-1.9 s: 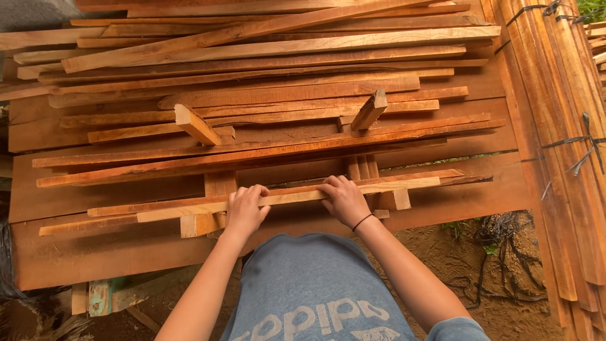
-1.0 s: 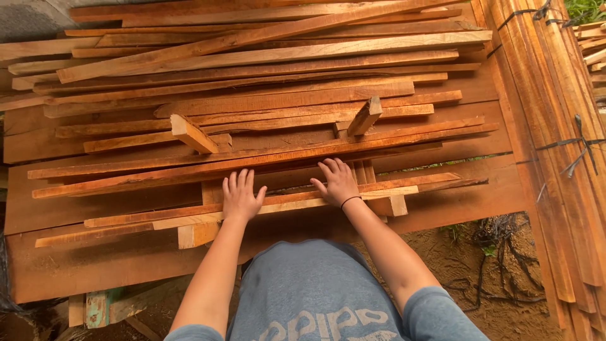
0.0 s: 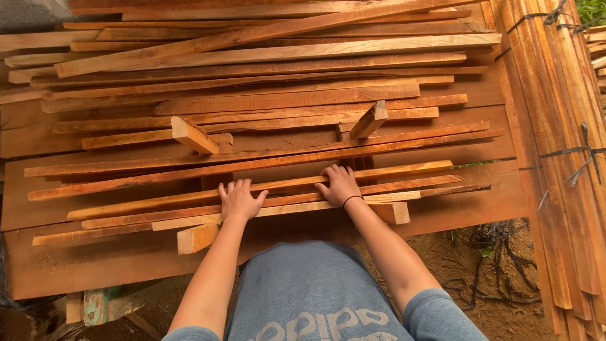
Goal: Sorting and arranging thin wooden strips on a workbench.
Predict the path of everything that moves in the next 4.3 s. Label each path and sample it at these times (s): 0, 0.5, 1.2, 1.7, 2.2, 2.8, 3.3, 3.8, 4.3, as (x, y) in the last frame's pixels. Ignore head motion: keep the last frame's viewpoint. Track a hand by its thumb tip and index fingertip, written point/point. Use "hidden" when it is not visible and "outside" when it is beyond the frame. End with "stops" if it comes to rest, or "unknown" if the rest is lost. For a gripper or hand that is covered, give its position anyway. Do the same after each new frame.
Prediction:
long reddish-orange wooden strip: (266, 162) (266, 162) (266, 162) (266, 162) (269, 174) (275, 182) (278, 186) (276, 195) (278, 202)
left hand: (264, 190)/(249, 182) (260, 187)/(253, 194) (260, 191)/(256, 193) (260, 190)/(247, 168) (264, 190)/(249, 175) (264, 189)/(250, 180) (255, 191)/(250, 186) (264, 197)/(256, 191) (269, 217)/(261, 202)
right hand: (317, 185)/(323, 176) (315, 182)/(323, 185) (314, 184)/(324, 186) (313, 182)/(321, 156) (313, 182)/(320, 161) (312, 182)/(324, 171) (313, 185)/(318, 173) (310, 194)/(319, 186) (310, 209)/(313, 193)

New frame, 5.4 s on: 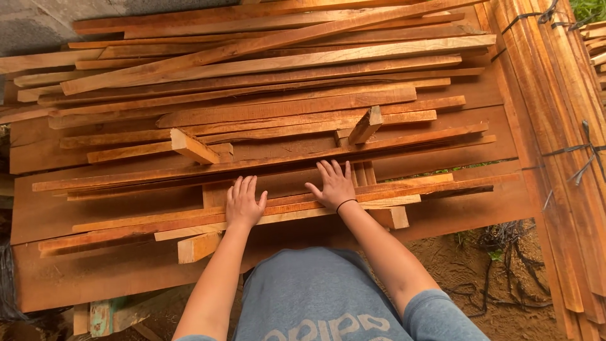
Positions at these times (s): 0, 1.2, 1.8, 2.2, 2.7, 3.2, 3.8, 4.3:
thin orange-brown wooden strip: (281, 170) (286, 189) (284, 187) (283, 195) stops
long brown wooden strip with dark patch: (261, 162) (261, 162) (261, 162) (261, 162) (257, 163) (261, 183) (267, 189) (267, 189)
orange wooden strip: hidden hidden hidden hidden hidden (268, 169) (274, 173) (270, 183)
left hand: (265, 193)/(254, 178) (264, 190)/(255, 187) (263, 191)/(256, 190) (260, 190)/(257, 195) (267, 192)/(249, 167) (267, 191)/(254, 179) stops
right hand: (308, 185)/(318, 164) (309, 186)/(319, 184) (314, 184)/(319, 182) (310, 189)/(317, 190) (309, 185)/(324, 154) (309, 184)/(321, 161) (302, 175)/(313, 161) (301, 184)/(308, 172)

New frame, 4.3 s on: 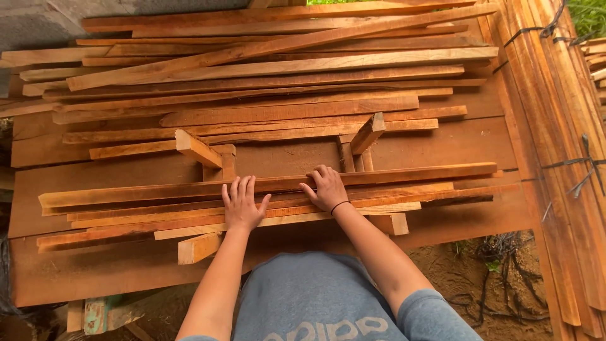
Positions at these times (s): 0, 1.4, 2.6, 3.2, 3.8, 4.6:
orange wooden strip: (271, 185) (273, 199) (272, 204) stops
left hand: (269, 197)/(253, 178) (264, 195)/(259, 200) (274, 190)/(263, 181) (270, 191)/(263, 190) (268, 190)/(265, 195) (276, 229)/(267, 194)
right hand: (302, 186)/(309, 175) (305, 202)/(310, 193) (309, 186)/(321, 175) (307, 191)/(315, 184) (304, 198)/(312, 189) (317, 218)/(313, 186)

